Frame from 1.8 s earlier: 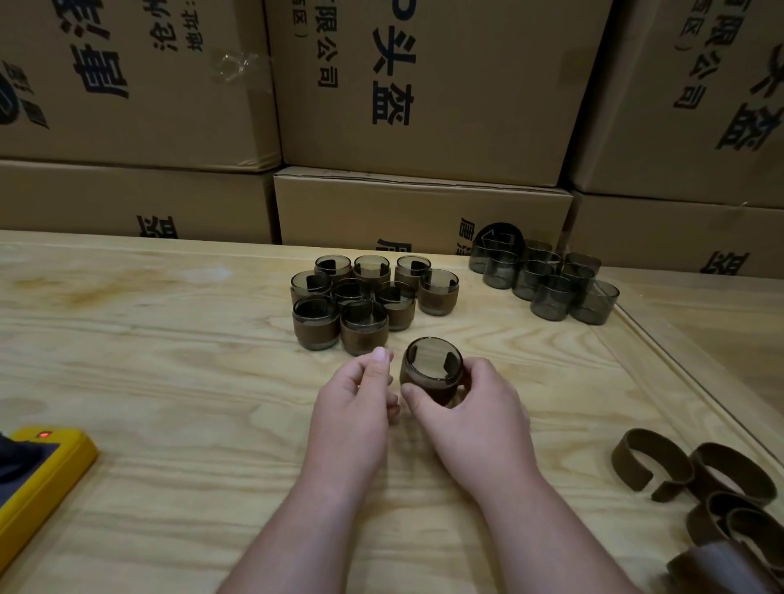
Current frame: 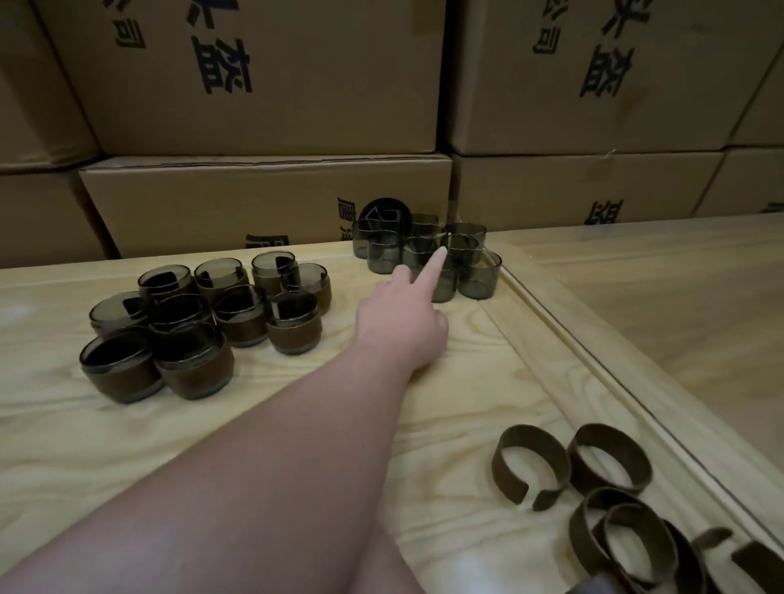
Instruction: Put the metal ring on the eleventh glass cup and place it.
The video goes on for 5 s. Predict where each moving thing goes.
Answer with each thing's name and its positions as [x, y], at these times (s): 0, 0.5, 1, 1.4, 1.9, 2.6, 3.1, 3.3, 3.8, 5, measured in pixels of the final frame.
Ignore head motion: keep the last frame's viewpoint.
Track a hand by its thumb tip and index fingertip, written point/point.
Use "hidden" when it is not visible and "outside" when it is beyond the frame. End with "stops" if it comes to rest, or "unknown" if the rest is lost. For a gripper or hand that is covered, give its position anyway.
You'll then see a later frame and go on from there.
smoky glass cup: [441, 282] [436, 278] [190, 335] [195, 402] [214, 403] [227, 408] [183, 415] [175, 416] [189, 414] [186, 412]
left hand: [438, 306]/[442, 241] [451, 288]/[435, 280] [217, 335]/[131, 310] [209, 427]/[150, 375] [200, 397]/[180, 364] [204, 430]/[201, 370] [123, 395]/[214, 392] [109, 392]/[209, 383] [107, 387]/[222, 374] [120, 392]/[232, 376]

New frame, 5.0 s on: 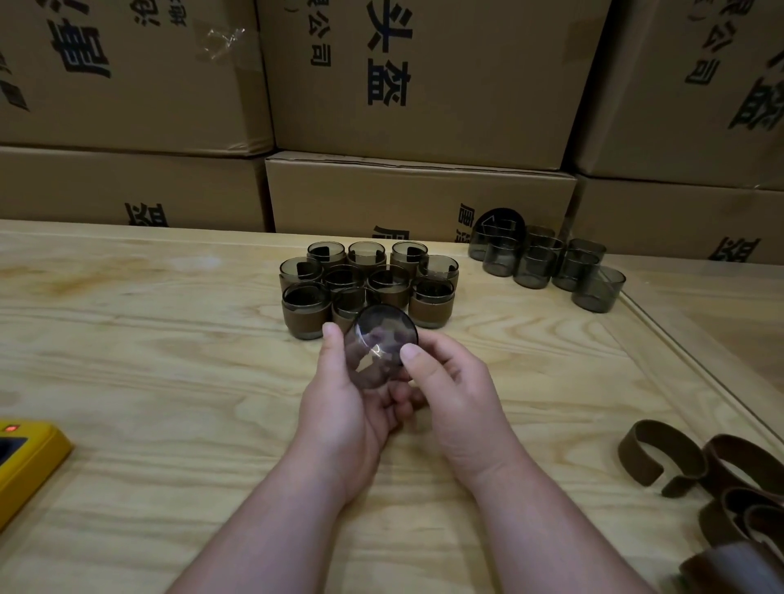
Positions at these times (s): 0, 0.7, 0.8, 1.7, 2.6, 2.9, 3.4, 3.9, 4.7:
smoky glass cup: [380, 347] [403, 341] [404, 341] [434, 364] [407, 358] [384, 380] [427, 349] [397, 339] [423, 369]
left hand: [337, 323]/[402, 331] [372, 320]/[409, 323] [369, 318]/[409, 322] [454, 371]/[432, 315] [413, 365]/[402, 329] [364, 334]/[376, 322] [377, 336]/[404, 320] [421, 360]/[400, 321] [436, 407]/[436, 323]
right hand: [405, 351]/[384, 341] [434, 339]/[387, 335] [437, 340]/[390, 335] [457, 331]/[424, 338] [434, 317]/[401, 322] [385, 343]/[366, 336] [409, 332]/[427, 305] [408, 342]/[426, 329] [434, 316]/[434, 343]

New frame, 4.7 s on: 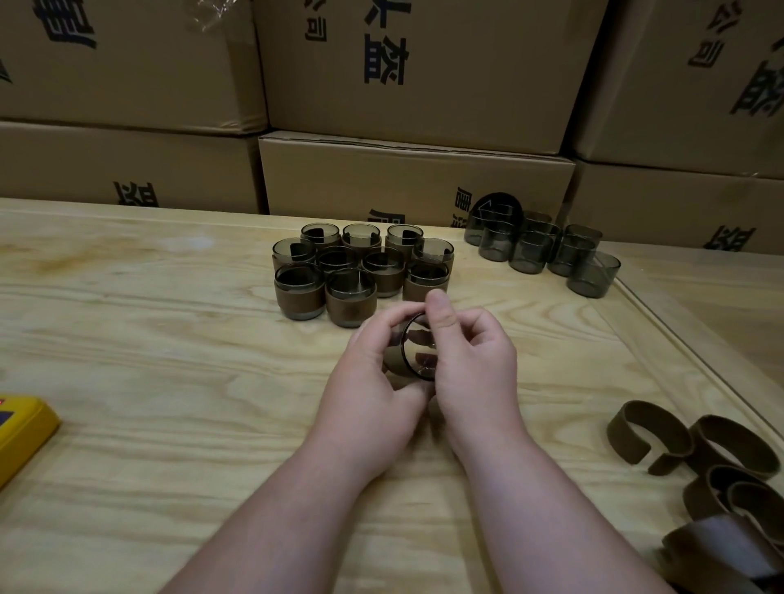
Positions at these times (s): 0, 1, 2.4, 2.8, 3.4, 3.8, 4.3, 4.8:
smoky glass cup: [415, 347] [398, 332] [413, 363] stops
brown open metal ring: [720, 543] [720, 543] [720, 543] [730, 543] [434, 281] [355, 314] [380, 315] [385, 312]
left hand: [427, 386]/[429, 302] [385, 304]/[410, 304] [602, 410]/[617, 353] outside/[687, 476] [442, 291]/[447, 286] [380, 316]/[328, 301] [400, 330]/[354, 288] [386, 319]/[340, 288]
right hand: [427, 294]/[427, 323] [377, 339]/[405, 302] unknown

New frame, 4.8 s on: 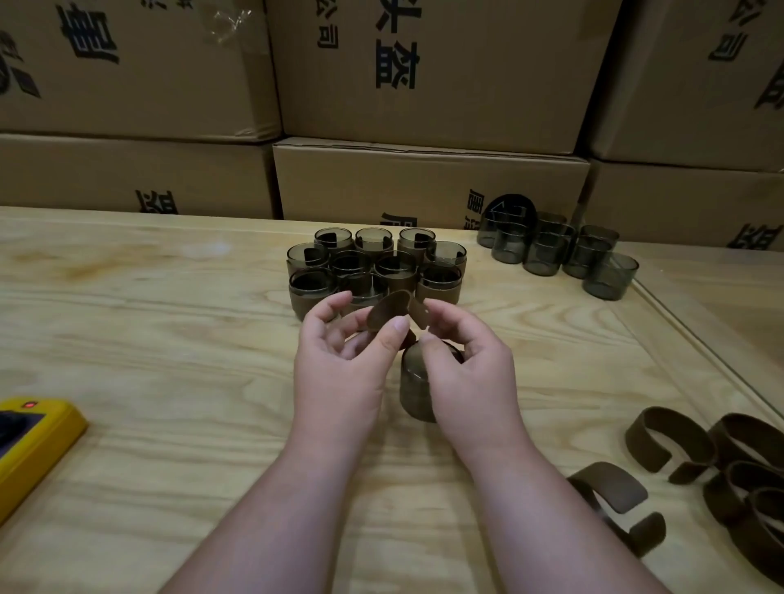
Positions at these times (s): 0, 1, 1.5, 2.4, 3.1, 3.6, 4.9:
smoky glass cup: [425, 381] [425, 381] [425, 381] [425, 381] [425, 381] [424, 351] [401, 326]
brown open metal ring: [397, 316] [383, 317] [394, 321] [413, 324] [423, 326] [424, 340] [400, 327]
left hand: [398, 323]/[353, 293] [380, 318]/[341, 296] [394, 332]/[365, 289] [406, 338]/[390, 291] [411, 337]/[401, 288] [431, 359]/[401, 294] [368, 305]/[392, 309]
right hand: [421, 330]/[420, 302] [418, 338]/[433, 294] [404, 337]/[420, 293] [429, 337]/[430, 300] [441, 335]/[443, 310] [453, 333]/[442, 328] [421, 321]/[425, 300]

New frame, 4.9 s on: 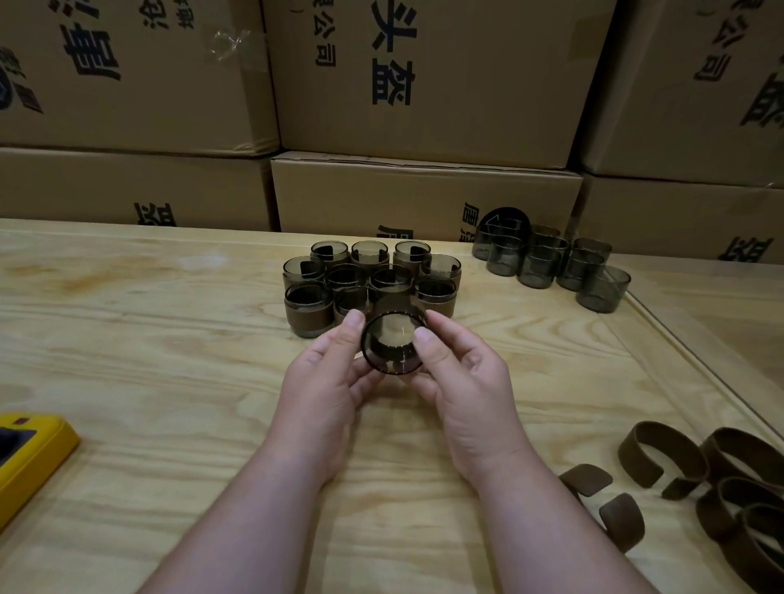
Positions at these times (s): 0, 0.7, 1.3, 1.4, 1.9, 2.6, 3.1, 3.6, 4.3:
smoky glass cup: [394, 342] [399, 332] [404, 329] [404, 329] [406, 327] [391, 337] [399, 345] [380, 352] [414, 346]
brown open metal ring: [394, 342] [399, 323] [405, 319] [405, 320] [407, 317] [394, 338] [403, 344] [385, 334] [415, 350]
left hand: [362, 321]/[386, 324] [376, 336]/[380, 322] [386, 342]/[371, 316] [386, 341]/[374, 317] [389, 341]/[379, 315] [339, 307]/[384, 385] [368, 314]/[391, 305] [344, 312]/[402, 323] [386, 338]/[396, 306]
right hand: [414, 337]/[419, 315] [406, 339]/[426, 314] [423, 334]/[425, 312] [424, 334]/[426, 312] [427, 332]/[427, 312] [411, 343]/[407, 320] [391, 343]/[409, 318] [391, 347]/[386, 351] [398, 344]/[422, 313]

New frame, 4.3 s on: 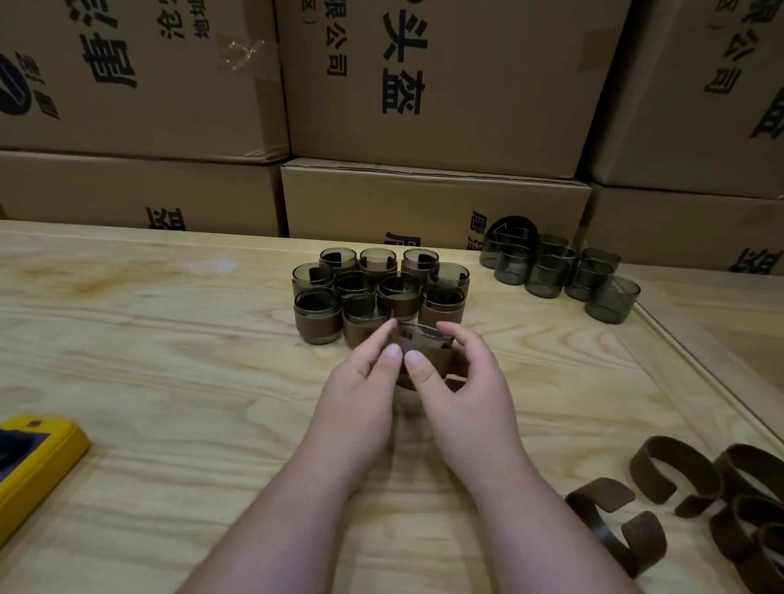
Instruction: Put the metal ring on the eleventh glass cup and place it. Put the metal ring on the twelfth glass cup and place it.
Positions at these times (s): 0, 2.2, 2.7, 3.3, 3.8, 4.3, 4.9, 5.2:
smoky glass cup: [424, 355] [418, 324] stops
brown open metal ring: [424, 359] [416, 335] stops
smoky glass cup: [611, 299] [611, 299] [620, 305] [377, 350] [440, 353] [423, 350] [417, 375] [429, 377]
left hand: [396, 347]/[406, 315] [595, 322]/[603, 270] [636, 321]/[616, 310] [398, 358]/[400, 324] [433, 369]/[426, 339] [426, 352]/[416, 325] [422, 342]/[434, 345] [433, 353]/[453, 352]

